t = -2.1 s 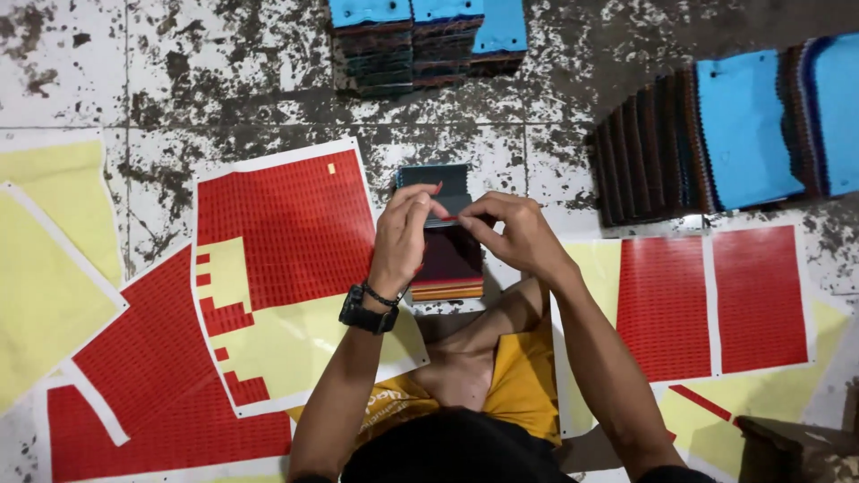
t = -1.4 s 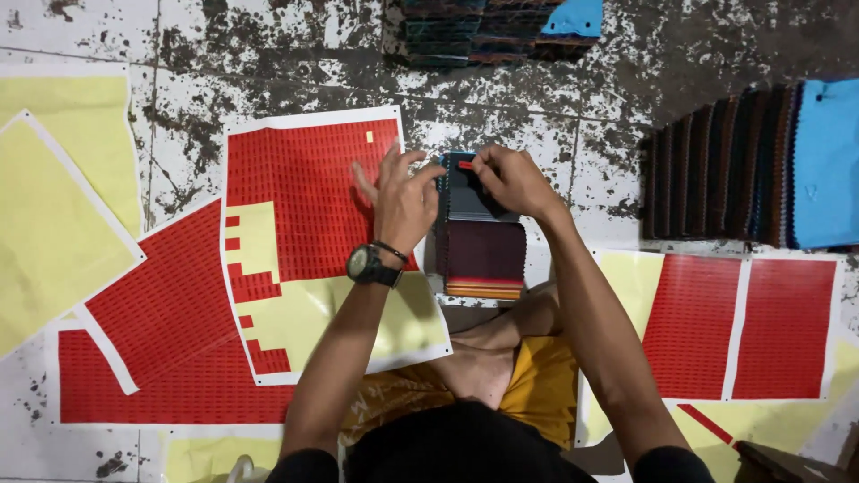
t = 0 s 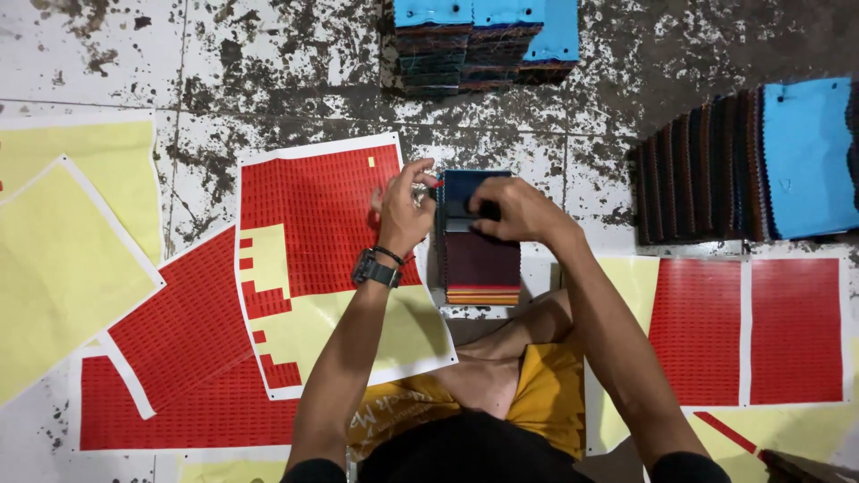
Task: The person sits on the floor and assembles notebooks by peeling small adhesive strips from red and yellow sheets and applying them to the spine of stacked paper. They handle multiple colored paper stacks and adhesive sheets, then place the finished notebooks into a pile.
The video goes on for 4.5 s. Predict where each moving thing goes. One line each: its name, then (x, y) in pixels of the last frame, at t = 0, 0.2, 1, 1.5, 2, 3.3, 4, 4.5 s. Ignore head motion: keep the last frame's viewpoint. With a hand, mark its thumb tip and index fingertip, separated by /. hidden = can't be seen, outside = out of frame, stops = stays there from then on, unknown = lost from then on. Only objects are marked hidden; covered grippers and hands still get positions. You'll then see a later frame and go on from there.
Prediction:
small red sticker: (438, 184) (451, 193) (453, 184) (457, 180) (455, 179) hidden hidden hidden
left hand: (424, 203)/(433, 162) (433, 206)/(446, 162) (439, 208)/(441, 162) (428, 193)/(447, 184) (423, 203)/(436, 171) (437, 194)/(449, 162) (434, 193)/(450, 184) (411, 193)/(420, 167)
right hand: (478, 226)/(480, 212) (463, 197)/(460, 191) (464, 189)/(460, 192) (464, 188)/(466, 188) (475, 177)/(477, 184) (464, 194)/(462, 197) (465, 193)/(469, 183) (477, 181)/(481, 185)

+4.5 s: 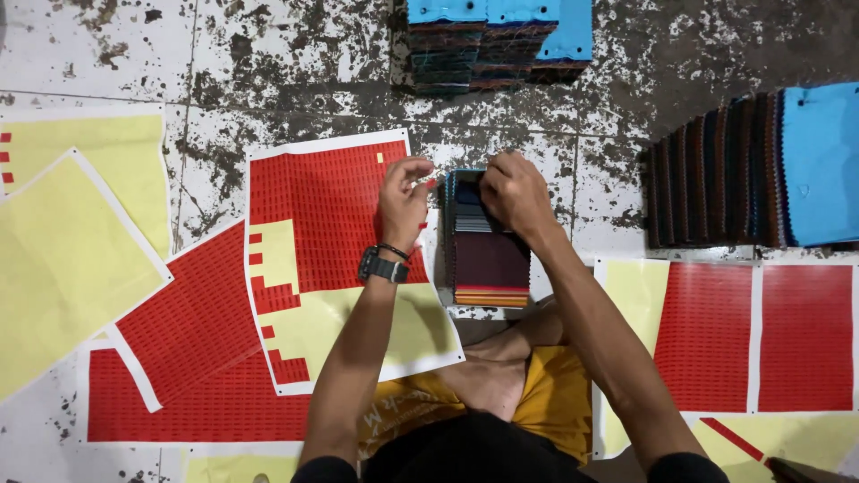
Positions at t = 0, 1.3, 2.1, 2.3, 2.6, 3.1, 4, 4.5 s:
small red sticker: (431, 184) (470, 180) hidden hidden hidden hidden hidden hidden
small red sticker: (423, 225) hidden (441, 217) (457, 213) hidden hidden (451, 209) (472, 186)
left hand: (420, 192)/(430, 167) (445, 196)/(463, 187) (460, 165)/(460, 151) (482, 157)/(480, 148) (430, 167)/(436, 155) (448, 190)/(465, 183) (465, 156)/(473, 149) (429, 159)/(431, 146)
right hand: (486, 181)/(489, 186) (471, 187)/(470, 186) (477, 203)/(470, 191) (473, 201)/(469, 199) (484, 183)/(479, 187) (473, 186)/(473, 187) (479, 204)/(471, 196) (480, 191)/(476, 192)

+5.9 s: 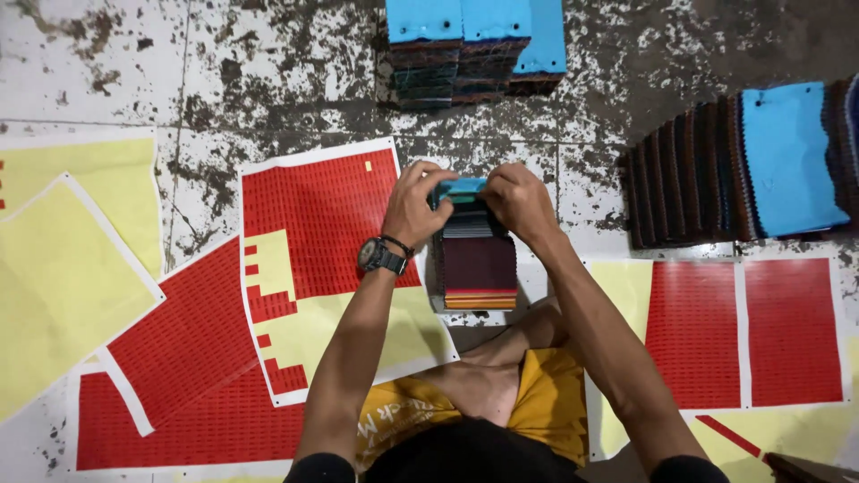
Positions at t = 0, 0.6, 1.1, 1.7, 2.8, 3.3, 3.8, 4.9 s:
fabric swatch book with blue cover: (478, 241) (480, 241) (476, 235) (474, 238) (477, 271) (473, 210) (473, 218) (472, 229)
left hand: (446, 202)/(457, 178) (453, 194)/(458, 182) (444, 221)/(452, 182) (458, 198)/(455, 180) (444, 287)/(477, 245) (441, 201)/(463, 172) (468, 196)/(456, 148) (463, 227)/(437, 160)
right hand: (489, 186)/(489, 194) (485, 236)/(471, 190) (483, 213)/(455, 163) (524, 212)/(539, 205) (480, 289)/(481, 290) (504, 204)/(488, 212) (489, 197)/(518, 178) (479, 213)/(484, 186)

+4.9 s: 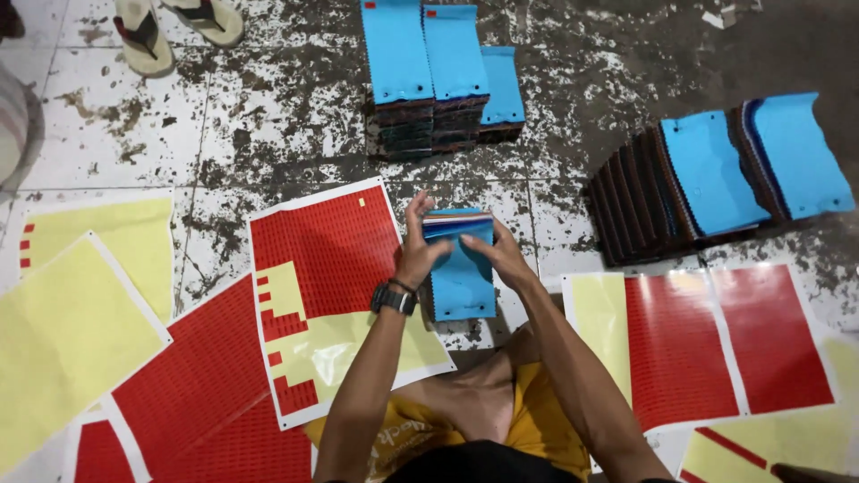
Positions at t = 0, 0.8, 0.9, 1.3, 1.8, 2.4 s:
fabric swatch book with blue cover: (459, 252) (502, 115) (498, 84) (477, 52) (472, 50) (463, 51)
left hand: (451, 252)/(424, 195) (483, 153)/(468, 148) (483, 122)/(466, 118) (466, 80)/(455, 98) (451, 77)/(441, 112) (454, 83)/(450, 114)
right hand: (464, 238)/(467, 217) (529, 69)/(521, 71) (524, 35)/(523, 37) (474, 4)/(476, 11) (471, 5)/(469, 15) (454, 6)/outside

